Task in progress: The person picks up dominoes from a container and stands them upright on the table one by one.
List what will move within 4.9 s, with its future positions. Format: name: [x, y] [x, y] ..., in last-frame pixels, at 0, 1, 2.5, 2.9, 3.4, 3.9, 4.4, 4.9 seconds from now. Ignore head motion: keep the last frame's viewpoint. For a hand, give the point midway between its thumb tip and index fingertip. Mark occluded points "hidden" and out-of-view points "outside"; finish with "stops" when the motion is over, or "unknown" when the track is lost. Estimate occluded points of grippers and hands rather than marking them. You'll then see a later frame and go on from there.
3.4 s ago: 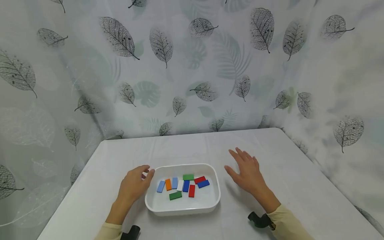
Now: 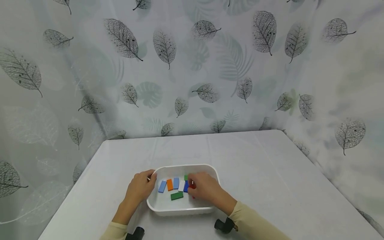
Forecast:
red domino: [193, 185] [196, 173] [217, 156] [217, 157] [219, 158] [219, 161] [220, 164] [220, 165]
right hand: [190, 190] [196, 171] [217, 156] [218, 158] [219, 159] [220, 160] [221, 163] [221, 164]

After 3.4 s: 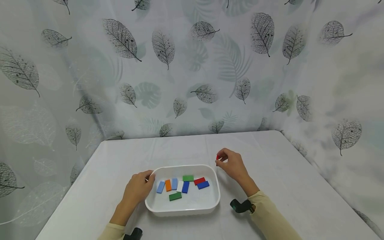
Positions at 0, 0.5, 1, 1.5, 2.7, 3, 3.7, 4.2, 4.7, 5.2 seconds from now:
right hand: [218, 159] [219, 161] [219, 163] [219, 164] [198, 174] [197, 180] [198, 188] [201, 189] [199, 189] [199, 187]

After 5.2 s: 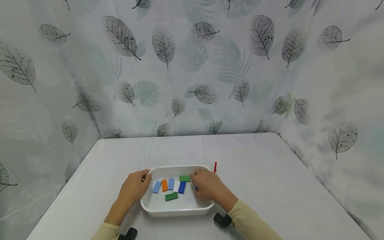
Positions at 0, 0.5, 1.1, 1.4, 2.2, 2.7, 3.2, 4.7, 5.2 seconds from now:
dark blue domino: [197, 189] [197, 188] [195, 184] [195, 183] [193, 178] [204, 158] [214, 153] [222, 161] [221, 166]
right hand: [196, 187] [197, 189] [194, 186] [193, 185] [191, 179] [204, 158] [215, 153] [223, 161] [222, 163]

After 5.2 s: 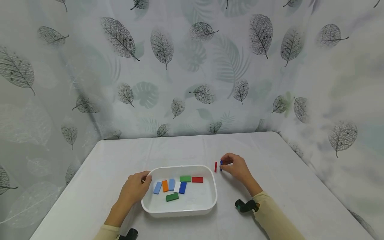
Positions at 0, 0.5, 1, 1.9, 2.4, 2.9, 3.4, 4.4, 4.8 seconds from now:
right hand: [223, 163] [224, 163] [221, 160] [200, 167] [193, 176] [193, 181] [194, 187] stops

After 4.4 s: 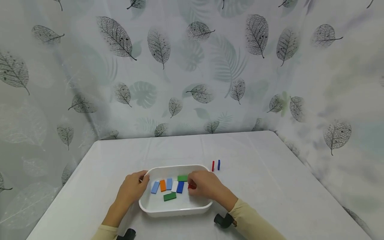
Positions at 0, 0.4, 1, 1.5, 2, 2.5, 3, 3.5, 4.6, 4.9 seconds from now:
red domino: [193, 186] [192, 186] [190, 179] [191, 173] [197, 166] [208, 158] [215, 155] [221, 155] [226, 162] [226, 162]
right hand: [191, 189] [192, 189] [189, 181] [191, 174] [198, 168] [208, 159] [215, 155] [222, 155] [227, 159] [228, 160]

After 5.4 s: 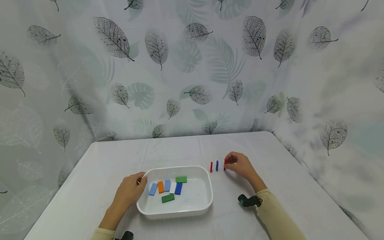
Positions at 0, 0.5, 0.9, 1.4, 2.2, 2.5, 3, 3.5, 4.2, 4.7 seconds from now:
green domino: [181, 179] [181, 179] [181, 179] [181, 179] [181, 179] [181, 179] [179, 180] [180, 183] [181, 186] [181, 187]
dark blue domino: [178, 189] [178, 189] [178, 189] [178, 189] [178, 189] [178, 189] [178, 189] [178, 189] [179, 195] [185, 199]
right hand: [227, 163] [227, 165] [228, 161] [221, 154] [194, 168] [185, 175] [178, 183] [178, 187] [179, 190] [179, 192]

